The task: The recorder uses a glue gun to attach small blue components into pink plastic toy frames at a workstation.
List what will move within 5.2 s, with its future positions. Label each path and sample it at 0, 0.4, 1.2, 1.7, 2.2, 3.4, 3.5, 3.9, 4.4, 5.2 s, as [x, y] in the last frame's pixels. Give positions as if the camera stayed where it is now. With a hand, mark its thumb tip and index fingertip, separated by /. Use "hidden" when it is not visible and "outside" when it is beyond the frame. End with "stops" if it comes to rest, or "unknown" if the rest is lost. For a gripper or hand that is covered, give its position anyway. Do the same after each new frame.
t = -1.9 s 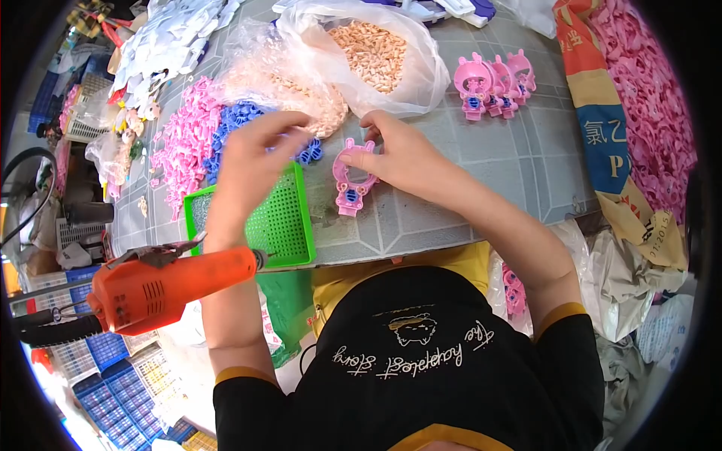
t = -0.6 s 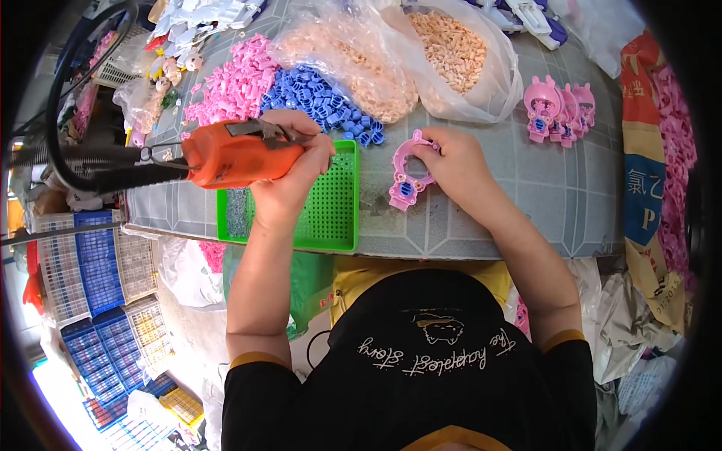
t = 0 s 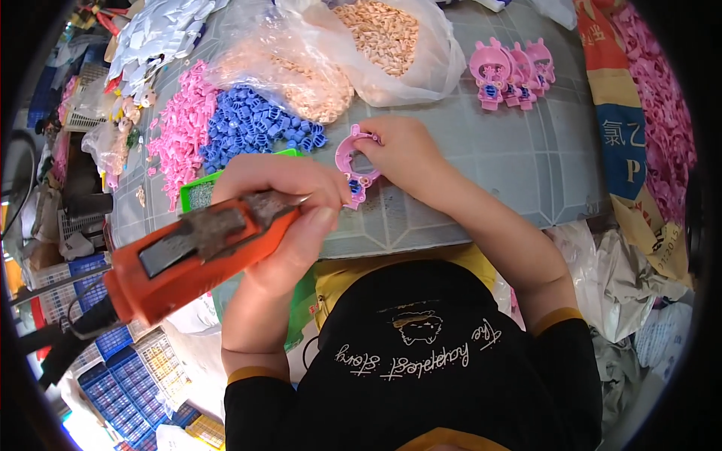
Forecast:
orange electric screwdriver: [212, 250] [245, 201] [164, 233] [192, 205] [185, 222] [186, 187] [189, 184] [190, 193] [200, 216] [224, 171]
pink toy frame with blue insert: [358, 167] [358, 168] [503, 268] [527, 277] hidden hidden hidden hidden hidden hidden
pink toy frame with blue insert: [490, 73] [490, 73] [490, 73] [490, 73] [490, 73] [443, 141] [420, 153] [352, 158] [347, 161] [346, 162]
left hand: [322, 215]/[295, 177] [348, 181]/[334, 154] [244, 218]/[228, 183] [233, 192]/[225, 163] [279, 210]/[260, 179] [238, 170]/[217, 155] [239, 169]/[218, 154] [240, 172]/[219, 159] [282, 182]/[249, 161] [300, 159]/[282, 135]
right hand: [359, 142]/[363, 135] [359, 143]/[363, 139] [495, 256]/[478, 243] [536, 271]/[536, 268] [522, 273]/[526, 279] [449, 120]/[442, 101] [422, 127]/[417, 109] [355, 140]/[350, 131] [357, 140]/[346, 131] [350, 138]/[344, 131]

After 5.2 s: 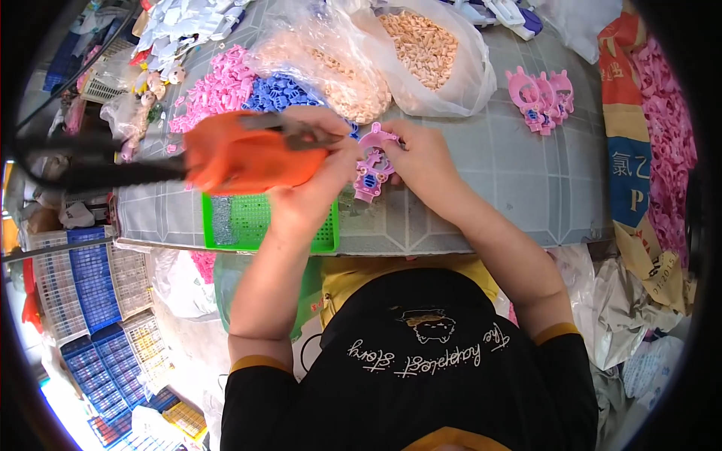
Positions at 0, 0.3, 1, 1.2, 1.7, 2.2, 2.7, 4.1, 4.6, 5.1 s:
orange electric screwdriver: [259, 152] [232, 160] [206, 192] [232, 198] [303, 141] [209, 202] [211, 192] [229, 205] [202, 193] [201, 188]
pink toy frame with blue insert: [375, 162] [375, 162] [373, 162] [372, 161] [379, 161] [374, 159] [523, 286] hidden hidden hidden
pink toy frame with blue insert: [526, 98] [526, 98] [526, 98] [526, 98] [526, 98] [526, 98] [526, 98] [526, 98] [526, 105] [410, 164]
left hand: [344, 150]/[331, 125] [299, 151]/[286, 128] [291, 161]/[276, 131] [349, 165]/[324, 142] [384, 162]/[375, 145] [309, 169]/[285, 125] [268, 166]/[258, 131] [302, 184]/[283, 150] [273, 176]/[252, 147] [262, 167]/[245, 148]
right hand: [382, 140]/[377, 133] [385, 141]/[379, 134] [384, 141]/[380, 133] [385, 139]/[379, 129] [384, 142]/[378, 137] [383, 139]/[379, 132] [528, 266]/[519, 254] [562, 219]/[554, 214] [530, 84]/[533, 71] [412, 143]/[409, 136]

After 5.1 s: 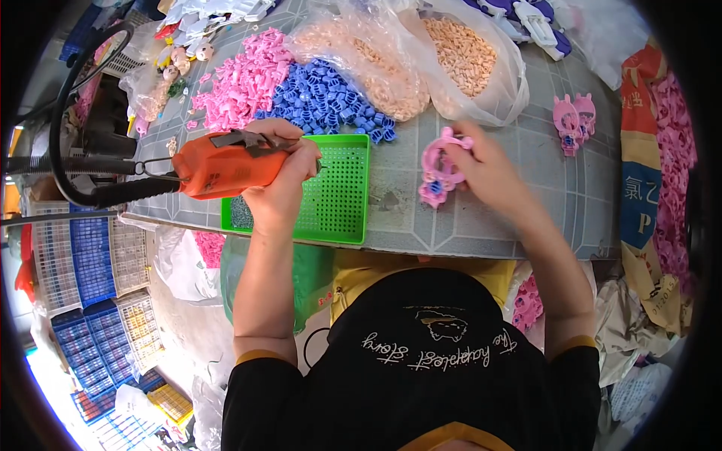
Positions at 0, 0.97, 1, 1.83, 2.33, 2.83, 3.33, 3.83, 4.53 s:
orange electric screwdriver: [235, 162] [267, 169] [270, 167] [286, 150] [277, 140] [275, 148] [285, 190] [338, 170] [240, 169]
pink toy frame with blue insert: [442, 167] [399, 161] [400, 162] [400, 160] [401, 166] [401, 165] [397, 163] [407, 153] [505, 279]
left hand: [302, 150]/[288, 127] [359, 155]/[346, 117] [365, 155]/[353, 117] [377, 144]/[364, 116] [353, 142]/[340, 118] [351, 144]/[340, 119] [407, 172]/[393, 148] [420, 171]/[411, 153] [301, 152]/[291, 112]
right hand: [447, 146]/[444, 139] [414, 145]/[406, 133] [414, 145]/[406, 132] [413, 144]/[407, 132] [411, 147]/[405, 138] [411, 147]/[405, 138] [411, 144]/[404, 136] [412, 146]/[405, 138] [509, 257]/[496, 251]

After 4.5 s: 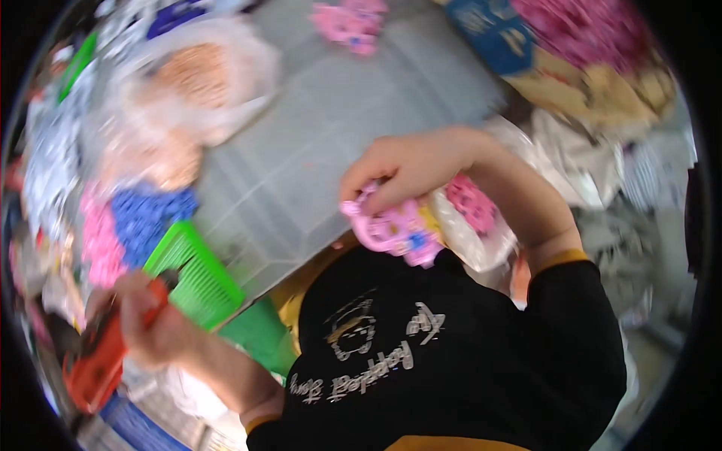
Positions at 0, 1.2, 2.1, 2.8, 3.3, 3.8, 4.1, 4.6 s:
orange electric screwdriver: [111, 347] [119, 356] [117, 307] [122, 315] [114, 353] [121, 294] [130, 270] [111, 297]
pink toy frame with blue insert: [343, 28] [343, 28] [235, 187] [230, 202] stops
left hand: [126, 304]/[104, 281] [137, 308]/[120, 294] [141, 262]/[120, 256] [144, 263]/[121, 259] [135, 281]/[107, 286] [163, 245]/[138, 233] [178, 230]/[157, 222] [145, 249]/[121, 247]
right hand: [369, 212]/[356, 214] [387, 68]/[384, 61] [220, 167]/[215, 161] [213, 187]/[211, 182] [214, 187]/[210, 181] [215, 185]/[210, 176] [214, 187]/[207, 179] [214, 187]/[211, 183]

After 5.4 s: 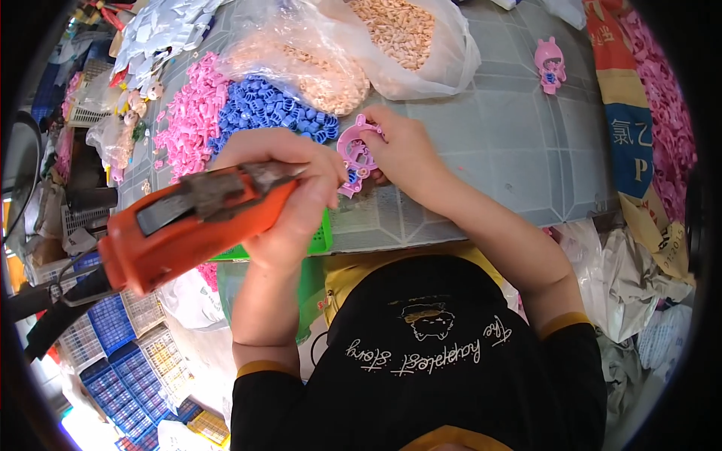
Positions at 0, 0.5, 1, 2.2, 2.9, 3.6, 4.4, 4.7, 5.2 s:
orange electric screwdriver: [203, 223] [265, 182] [206, 211] [227, 195] [190, 231] [192, 180] [195, 204] [223, 181] [202, 176]
pink toy frame with blue insert: [358, 154] [364, 146] [377, 161] [538, 239] hidden hidden hidden hidden hidden
pink toy frame with blue insert: [549, 65] [549, 65] [549, 65] [549, 65] [549, 65] [425, 146] [361, 153] stops
left hand: [329, 177]/[298, 151] [369, 168]/[348, 149] [307, 167]/[275, 121] [261, 170]/[251, 133] [266, 194]/[240, 163] [257, 153]/[234, 139] [294, 162]/[261, 135] [312, 156]/[291, 125] [299, 149]/[281, 121]
right hand: [363, 129]/[360, 122] [366, 130]/[363, 125] [385, 136]/[380, 134] [544, 231]/[541, 236] [552, 40]/[573, 37] [425, 120]/[418, 122] [365, 131]/[363, 119] stops

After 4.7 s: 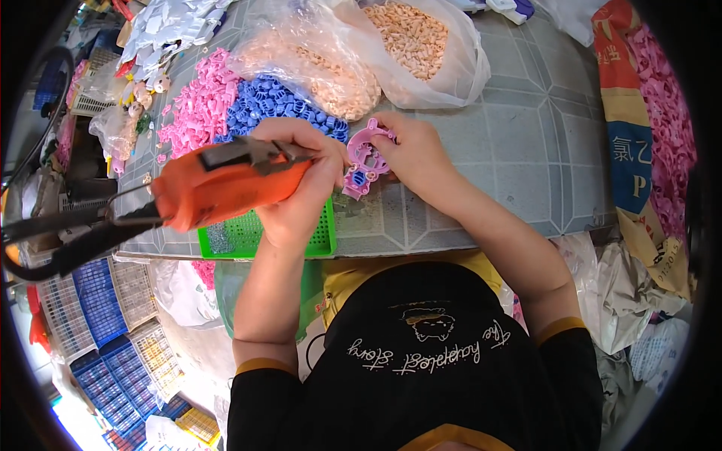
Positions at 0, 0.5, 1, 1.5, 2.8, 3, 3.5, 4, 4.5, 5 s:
orange electric screwdriver: [235, 180] [212, 174] [222, 162] [197, 224] [214, 232] [213, 219] [277, 191] [286, 179] [286, 179] hidden
pink toy frame with blue insert: [367, 159] [368, 158] [369, 158] [366, 158] [439, 155] [520, 222] [536, 295] [544, 281] [541, 293] [533, 294]
left hand: [325, 160]/[305, 128] [312, 152]/[296, 123] [292, 151]/[277, 126] [306, 178]/[282, 136] [310, 197]/[283, 167] [282, 190]/[262, 147] [286, 165]/[278, 135] [326, 246]/[301, 246] [528, 286]/[529, 274] [521, 285]/[526, 267]
right hand: [375, 137]/[371, 125] [377, 136]/[374, 127] [374, 138]/[370, 132] [374, 135]/[371, 127] [436, 127]/[424, 122] [531, 199]/[522, 183] [540, 290]/[548, 284] [549, 280]/[556, 275] [551, 294]/[559, 290] [539, 303]/[550, 294]

